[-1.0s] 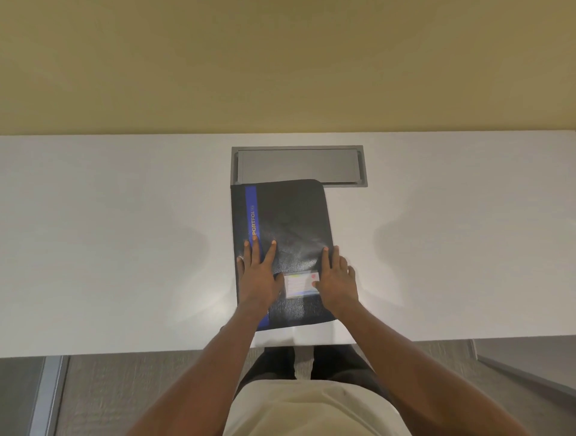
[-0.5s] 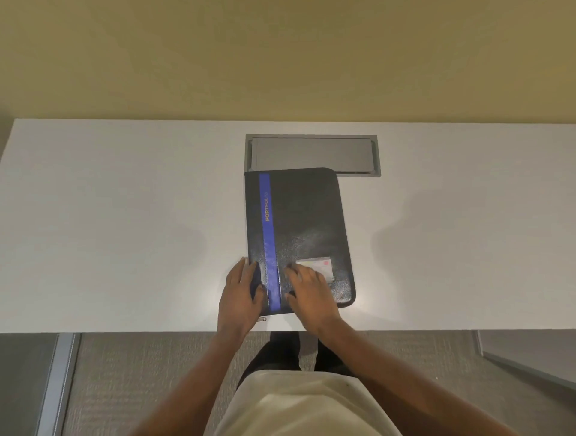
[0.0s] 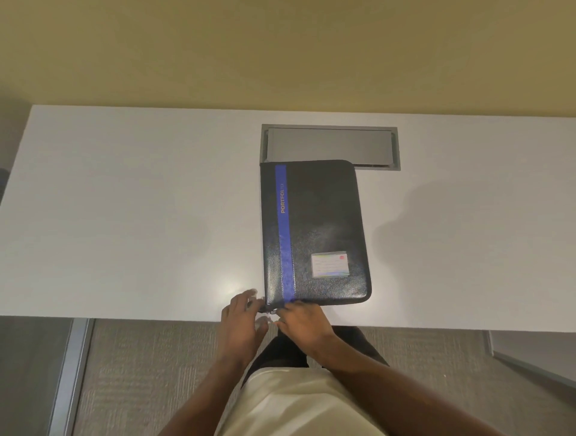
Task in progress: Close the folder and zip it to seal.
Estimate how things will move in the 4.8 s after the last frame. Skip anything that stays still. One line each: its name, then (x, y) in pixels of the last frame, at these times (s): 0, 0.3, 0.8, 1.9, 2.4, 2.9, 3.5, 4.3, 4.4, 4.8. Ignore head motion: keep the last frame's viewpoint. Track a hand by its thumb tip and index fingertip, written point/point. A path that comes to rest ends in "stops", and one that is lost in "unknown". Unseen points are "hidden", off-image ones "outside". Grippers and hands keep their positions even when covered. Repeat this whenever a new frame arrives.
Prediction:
left hand: (265, 323)/(265, 307) (268, 319)/(269, 317) (268, 315)/(270, 317) (259, 313)/(261, 312) (309, 315)/(308, 276) (351, 309)/(352, 252) (349, 309)/(354, 252) (343, 307)/(352, 255) (344, 306)/(351, 256) (337, 222)/(326, 193)
right hand: (278, 318)/(282, 314) (283, 348)/(286, 337) (274, 312)/(282, 320) (356, 307)/(357, 312) (365, 304)/(366, 309) (365, 302)/(366, 305) (374, 251)/(374, 247) (371, 222)/(370, 222) (370, 217)/(372, 218) (367, 217)/(374, 223)

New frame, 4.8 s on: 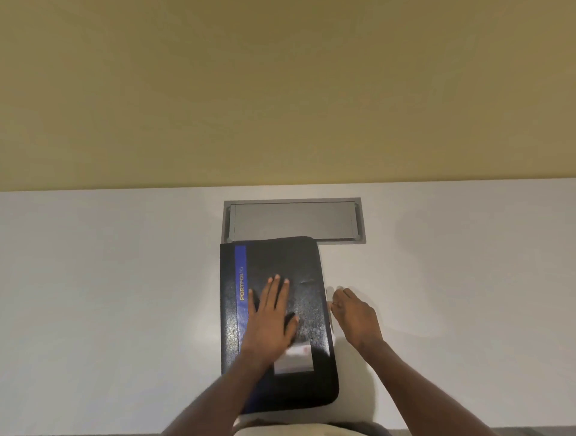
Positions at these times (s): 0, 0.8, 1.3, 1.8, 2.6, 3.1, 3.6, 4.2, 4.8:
black zip portfolio folder with blue stripe: (276, 319) (275, 314) (280, 310) (279, 309) (281, 307) (281, 321) (283, 328) (280, 333) (267, 279)
left hand: (298, 312)/(285, 279) (280, 252)/(274, 235) (286, 248)/(284, 234) (288, 254)/(285, 241) (288, 254)/(292, 250) (273, 252)/(266, 233) (251, 318)/(227, 297) (239, 329)/(240, 331) (221, 277)/(225, 278)
right hand: (331, 301)/(338, 309) (333, 282)/(333, 282) (329, 237)/(329, 236) (298, 226)/(299, 227) (256, 230)/(250, 232) (267, 224)/(275, 215) (304, 319)/(326, 293) (319, 325)/(319, 329) (307, 264)/(308, 264)

